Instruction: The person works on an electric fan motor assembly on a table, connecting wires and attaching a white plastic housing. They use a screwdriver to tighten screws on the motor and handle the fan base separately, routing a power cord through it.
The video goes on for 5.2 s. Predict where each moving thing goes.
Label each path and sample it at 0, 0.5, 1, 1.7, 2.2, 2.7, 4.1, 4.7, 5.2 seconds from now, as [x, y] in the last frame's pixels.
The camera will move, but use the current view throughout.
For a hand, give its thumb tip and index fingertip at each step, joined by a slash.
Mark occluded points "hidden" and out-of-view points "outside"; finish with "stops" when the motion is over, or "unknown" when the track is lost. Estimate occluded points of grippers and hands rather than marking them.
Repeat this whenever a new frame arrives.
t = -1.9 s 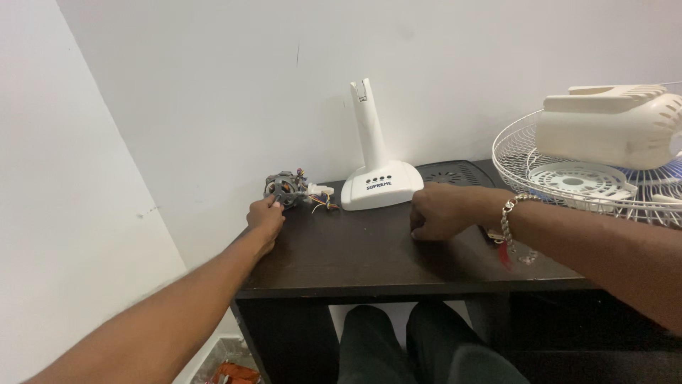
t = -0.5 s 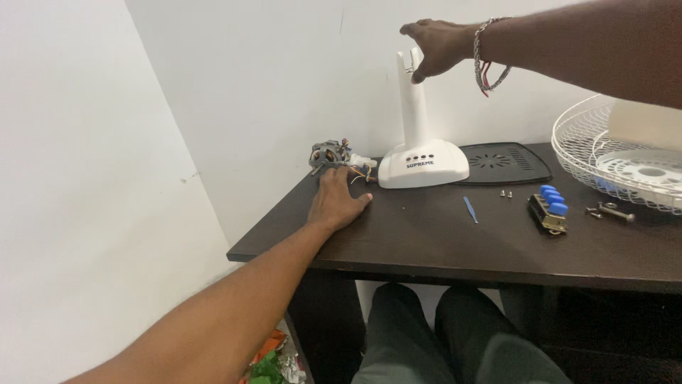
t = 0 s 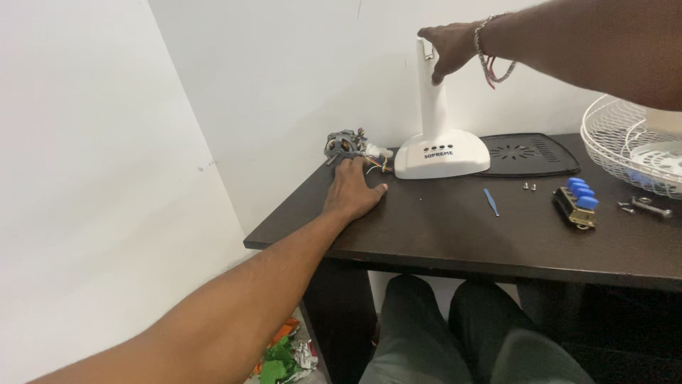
white plastic fan base with stand: [438, 137] [441, 138] [442, 144] [404, 95] [423, 108] [430, 127] [375, 87] [362, 94] [365, 96]
white cord with black capacitor: hidden hidden hidden [532, 143] [532, 143] [532, 143] [457, 156] [480, 127] [448, 88]
left hand: [385, 189]/[363, 162] [385, 189]/[363, 161] [383, 189]/[363, 162] [392, 172]/[344, 129] [412, 184]/[365, 130] [437, 191]/[460, 139] [331, 109]/[330, 100] [320, 118]/[319, 107] [324, 117]/[318, 106]
right hand: [437, 87]/[423, 33] [430, 85]/[423, 31] [421, 75]/[428, 33] [390, 4]/outside [381, 8]/outside [379, 23]/[398, 4] [460, 170]/[472, 129] [473, 118]/[481, 113] [435, 72]/[459, 63]

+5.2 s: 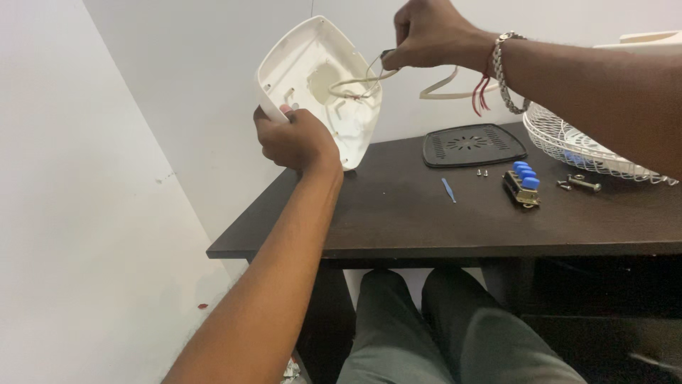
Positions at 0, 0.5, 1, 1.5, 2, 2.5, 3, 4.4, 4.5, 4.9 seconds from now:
white plastic fan base with stand: [322, 91] [334, 98] [333, 87] [341, 90] [353, 92] [357, 95] [366, 111] [399, 152] [392, 151] [389, 152]
white cord with black capacitor: [394, 77] [369, 87] [360, 73] [356, 76] [356, 80] [357, 85] [430, 142] [437, 188] [434, 189] [436, 181]
left hand: [286, 115]/[279, 105] [295, 117]/[299, 112] [290, 116]/[290, 105] [302, 121]/[304, 109] [309, 112]/[318, 110] [301, 112]/[312, 108] [320, 139]/[324, 130] [351, 159]/[359, 150] [348, 161]/[358, 152] [348, 169]/[356, 158]
right hand: [392, 65]/[414, 55] [364, 69]/[372, 52] [370, 54]/[373, 41] [380, 42]/[378, 43] unknown

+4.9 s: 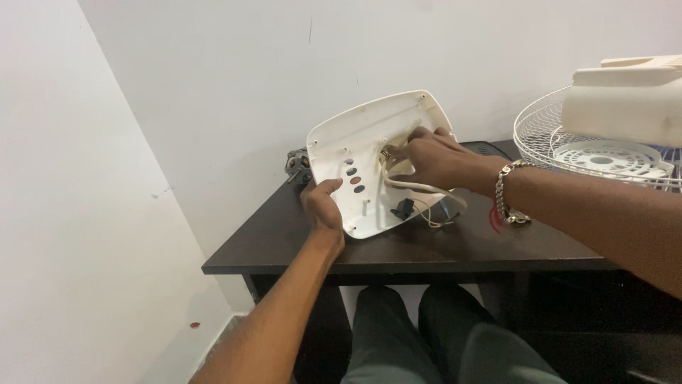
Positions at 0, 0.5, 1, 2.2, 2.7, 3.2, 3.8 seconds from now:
white cord with black capacitor: [420, 191] [421, 182] [423, 178] [420, 185] [405, 187] [400, 158] [386, 161]
right hand: [387, 191]/[394, 166] [392, 199]/[405, 174] [423, 176]/[439, 181] [404, 154]/[426, 154] [402, 218]/[387, 205] [408, 167]/[412, 156] [401, 166]/[387, 162]

